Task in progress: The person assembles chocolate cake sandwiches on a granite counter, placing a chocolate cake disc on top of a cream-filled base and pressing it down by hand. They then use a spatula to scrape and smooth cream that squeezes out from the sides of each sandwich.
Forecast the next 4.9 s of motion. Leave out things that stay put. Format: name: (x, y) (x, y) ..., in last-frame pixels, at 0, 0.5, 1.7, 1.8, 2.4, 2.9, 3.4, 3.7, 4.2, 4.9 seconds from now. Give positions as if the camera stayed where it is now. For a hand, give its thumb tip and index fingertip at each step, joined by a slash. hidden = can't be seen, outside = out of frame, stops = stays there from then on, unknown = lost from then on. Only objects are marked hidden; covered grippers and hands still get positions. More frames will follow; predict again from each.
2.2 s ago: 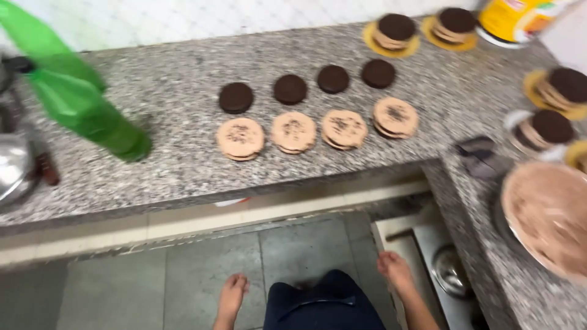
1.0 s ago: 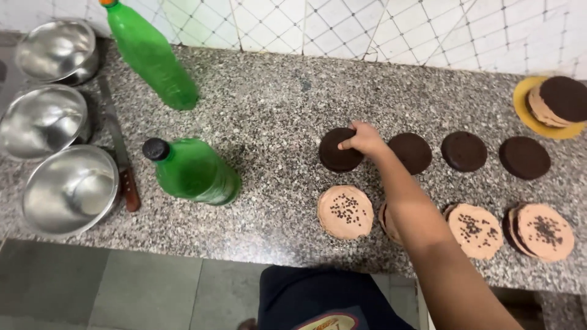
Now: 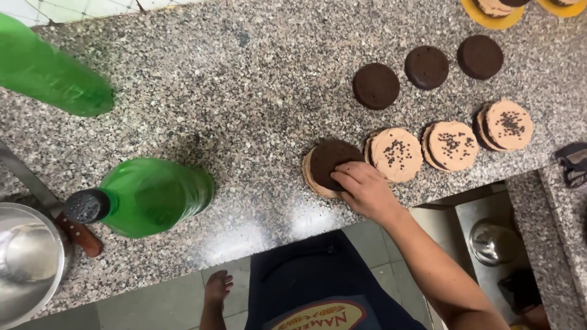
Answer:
chocolate cake disc: (336, 164) (334, 170) (318, 183) stops
left hand: (225, 269)/(227, 270) (238, 280)/(243, 276) (342, 202)/(325, 171) (343, 200)/(326, 169) (352, 184)/(342, 160) (354, 186)/(345, 162) (341, 187)/(326, 159) (251, 219)/(219, 205) (234, 228)/(207, 222) (234, 240)/(210, 232)
right hand: (343, 192)/(333, 174) (335, 203)/(330, 185) (389, 212)/(387, 225) (390, 212)/(388, 225) (393, 216)/(392, 229) (393, 217)/(391, 230) (391, 217)/(389, 229) (397, 221)/(399, 233) (332, 201)/(321, 166) (328, 209)/(321, 174)

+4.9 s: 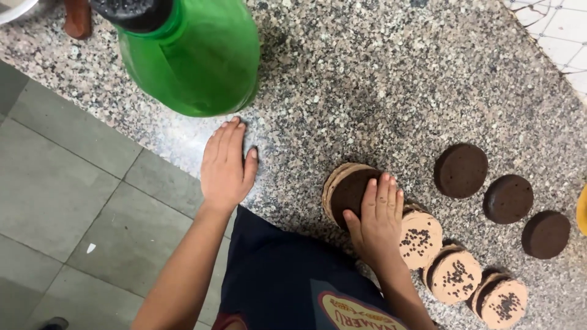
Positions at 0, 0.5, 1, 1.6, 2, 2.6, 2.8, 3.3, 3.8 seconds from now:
chocolate cake disc: (460, 171) (460, 171) (460, 171) (460, 171) (460, 171) (460, 171) (460, 171) (446, 144) (462, 185)
left hand: (253, 151)/(241, 124) (251, 147)/(239, 119) (277, 141)/(271, 111) (372, 201)/(374, 157) (373, 211)/(372, 167) (377, 207)/(385, 174) (430, 200)/(440, 163) (450, 148)/(460, 103) (476, 197)/(473, 174)
right hand: (347, 211)/(375, 181) (346, 204)/(373, 175) (359, 255)/(355, 246) (393, 270)/(383, 276) (388, 265)/(379, 274) (386, 265)/(378, 272) (385, 265)/(377, 272) (391, 267)/(382, 273) (395, 269)/(385, 281)

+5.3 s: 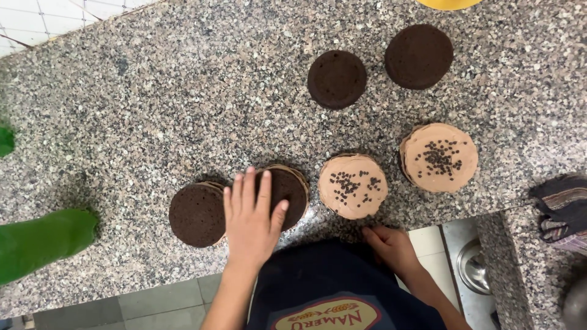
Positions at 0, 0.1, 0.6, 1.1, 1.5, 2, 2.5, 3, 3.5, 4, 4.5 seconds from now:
chocolate cake disc: (278, 198) (278, 198) (257, 199) stops
left hand: (282, 200)/(258, 173) (292, 205)/(275, 174) (299, 208)/(283, 177) (301, 210)/(293, 180) (283, 220)/(271, 190) (121, 237)/(99, 240) (126, 231)/(110, 229) (123, 231)/(108, 230) (123, 231)/(107, 229) (116, 229)/(101, 227) (247, 222)/(238, 191)
right hand: (365, 231)/(369, 247) (365, 231)/(370, 247) (365, 232)/(370, 249) (364, 236)/(370, 252) (367, 231)/(372, 246) (358, 237)/(371, 243) (267, 232)/(247, 202) (262, 230)/(244, 199) (253, 229)/(240, 196) (289, 251)/(295, 247) (362, 240)/(373, 264)

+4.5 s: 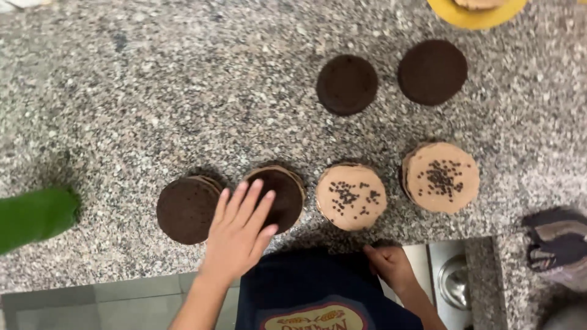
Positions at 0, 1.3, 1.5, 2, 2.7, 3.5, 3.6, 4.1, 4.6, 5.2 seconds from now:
chocolate cake disc: (347, 84) (347, 84) (347, 84) (348, 91) (363, 135) (360, 194) (359, 193) (337, 188) stops
left hand: (268, 223)/(261, 190) (301, 219)/(298, 185) (305, 213)/(302, 176) (354, 94)/(331, 45) (353, 149)/(361, 115) (356, 224)/(380, 203) (363, 228)/(380, 202) (365, 219)/(372, 187) (361, 218)/(369, 187) (355, 209)/(361, 166)
right hand: (368, 247)/(377, 272) (365, 245)/(368, 269) (361, 244)/(365, 267) (354, 236)/(355, 260) (418, 244)/(408, 238) (508, 256)/(507, 258) (509, 255)/(507, 258) (513, 253)/(512, 256) (510, 255)/(512, 258) (519, 257)/(517, 261)

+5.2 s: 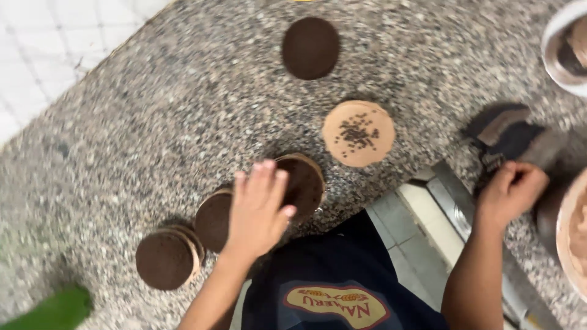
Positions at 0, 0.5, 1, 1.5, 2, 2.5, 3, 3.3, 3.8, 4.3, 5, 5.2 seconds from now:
chocolate cake disc: (310, 48) (310, 48) (310, 48) (310, 48) (310, 48) (310, 48) (310, 48) (310, 48) (310, 48) (310, 48) (289, 63) (303, 61)
left hand: (287, 211)/(275, 171) outside (136, 312)/(126, 314) (135, 311)/(128, 311) (136, 312)/(131, 312) (215, 261)/(194, 233) (310, 218)/(272, 190) (309, 211)/(271, 186) (298, 205)/(278, 180) (287, 175)/(263, 150) (284, 67)/(257, 49) (294, 67)/(278, 53)
right hand: (509, 172)/(510, 176) (392, 190)/(409, 170) (289, 233)/(273, 206) (280, 233)/(267, 205) (280, 231)/(273, 198) (435, 149)/(451, 129) (424, 142)/(439, 129) (421, 144)/(435, 130) (421, 144)/(435, 130) (421, 146)/(435, 132) (420, 150)/(435, 134) (419, 150)/(433, 135)

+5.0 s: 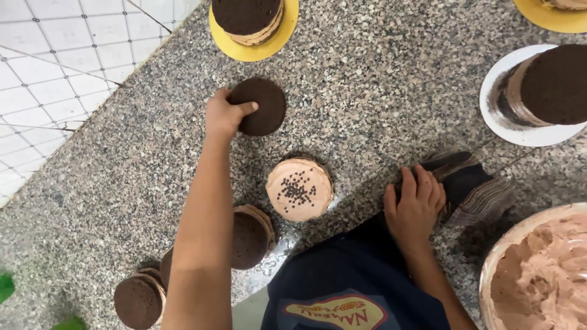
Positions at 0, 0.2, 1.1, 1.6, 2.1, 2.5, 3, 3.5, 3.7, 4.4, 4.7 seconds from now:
chocolate cake disc: (257, 106) (260, 112) (294, 196) (295, 190) stops
left hand: (255, 109)/(231, 93) (255, 116)/(240, 104) (283, 195)/(274, 178) (287, 188)/(264, 164) (316, 198)/(305, 168) (318, 198)/(309, 169) (324, 202)/(323, 175) (324, 219)/(323, 191) (326, 231)/(327, 202) (324, 229)/(322, 198) (332, 224)/(325, 191)

